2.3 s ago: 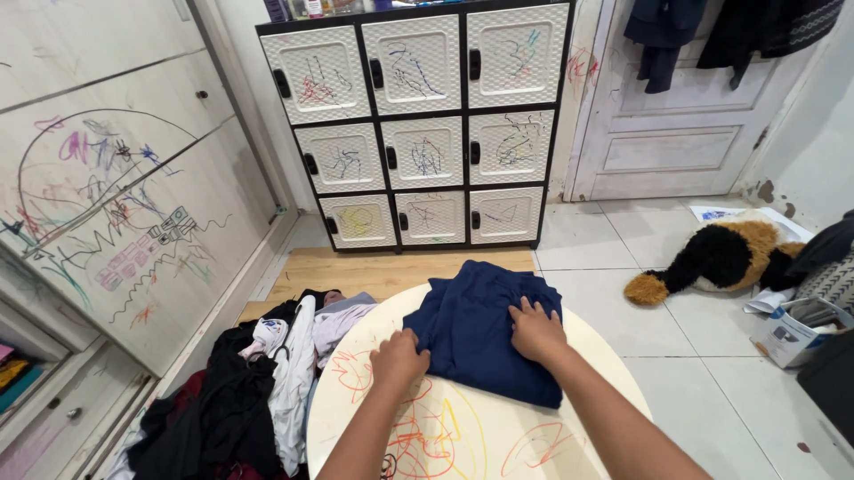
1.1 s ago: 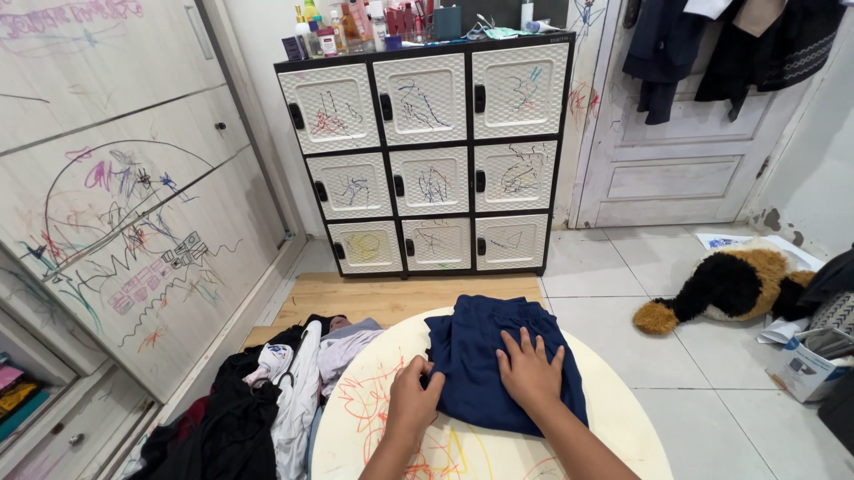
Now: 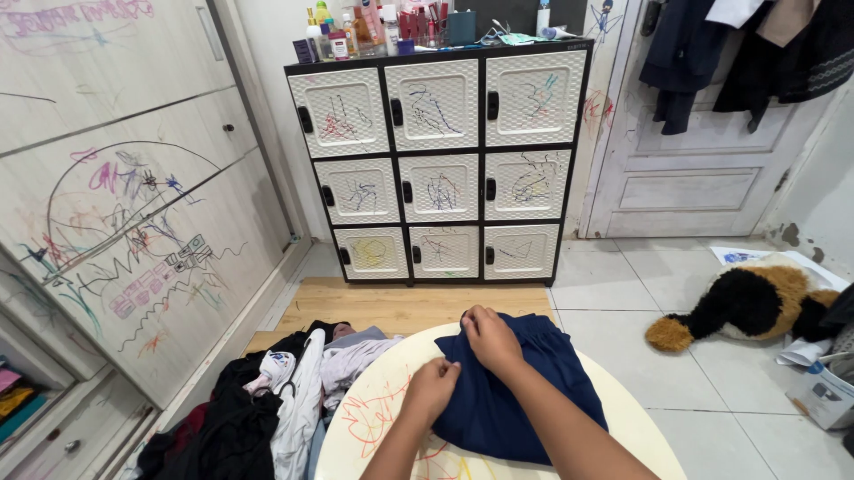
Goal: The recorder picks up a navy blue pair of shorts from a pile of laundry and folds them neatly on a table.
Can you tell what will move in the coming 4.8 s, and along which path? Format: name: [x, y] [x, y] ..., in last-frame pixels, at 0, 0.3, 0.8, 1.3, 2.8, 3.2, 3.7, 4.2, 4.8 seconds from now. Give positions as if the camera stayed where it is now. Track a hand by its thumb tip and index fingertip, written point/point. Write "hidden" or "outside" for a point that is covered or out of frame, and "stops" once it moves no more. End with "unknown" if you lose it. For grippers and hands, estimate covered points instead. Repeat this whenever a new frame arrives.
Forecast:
navy blue shorts: [518, 389] [516, 389] [511, 390] [514, 381] [519, 390] [522, 384] [524, 383] [518, 390] [461, 367]
left hand: [458, 364]/[451, 374] [471, 345]/[454, 348] [474, 338]/[464, 343] [458, 331]/[464, 337] [473, 347]/[476, 334] [471, 343]/[452, 344] [473, 349]/[459, 354] [472, 350]/[454, 352] [408, 339]/[407, 332]
right hand: [466, 319]/[470, 319] [486, 318]/[490, 318] [530, 328]/[532, 312] [553, 304]/[556, 295] [540, 346]/[550, 324] [570, 352]/[588, 337] [560, 354]/[575, 365] [553, 356]/[549, 359] [498, 321]/[490, 319]

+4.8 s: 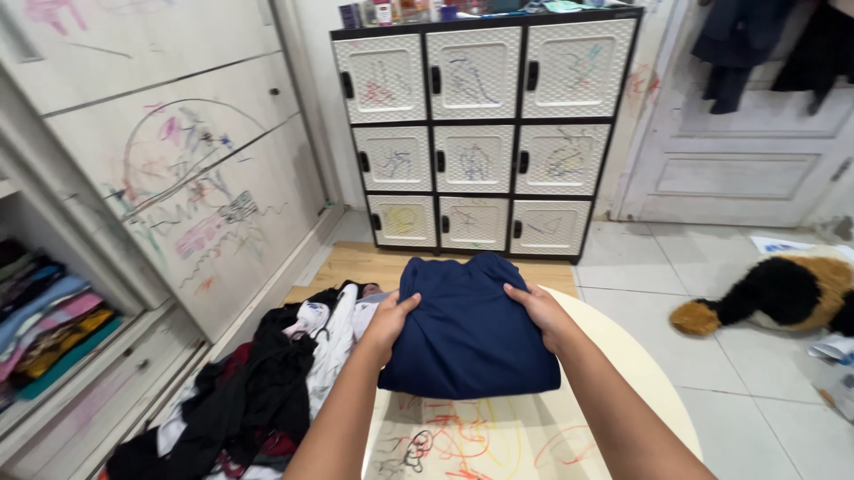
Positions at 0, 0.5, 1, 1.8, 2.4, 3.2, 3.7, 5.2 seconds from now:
navy blue shorts: [467, 327] [383, 323] [307, 364] outside outside outside outside outside
left hand: [419, 296]/[420, 291] [326, 301]/[332, 295] [232, 356]/[241, 341] outside outside outside outside outside
right hand: [506, 286]/[499, 285] [416, 274]/[407, 274] [336, 303]/[329, 306] [151, 443]/[152, 444] outside outside outside [178, 388]/[170, 386]

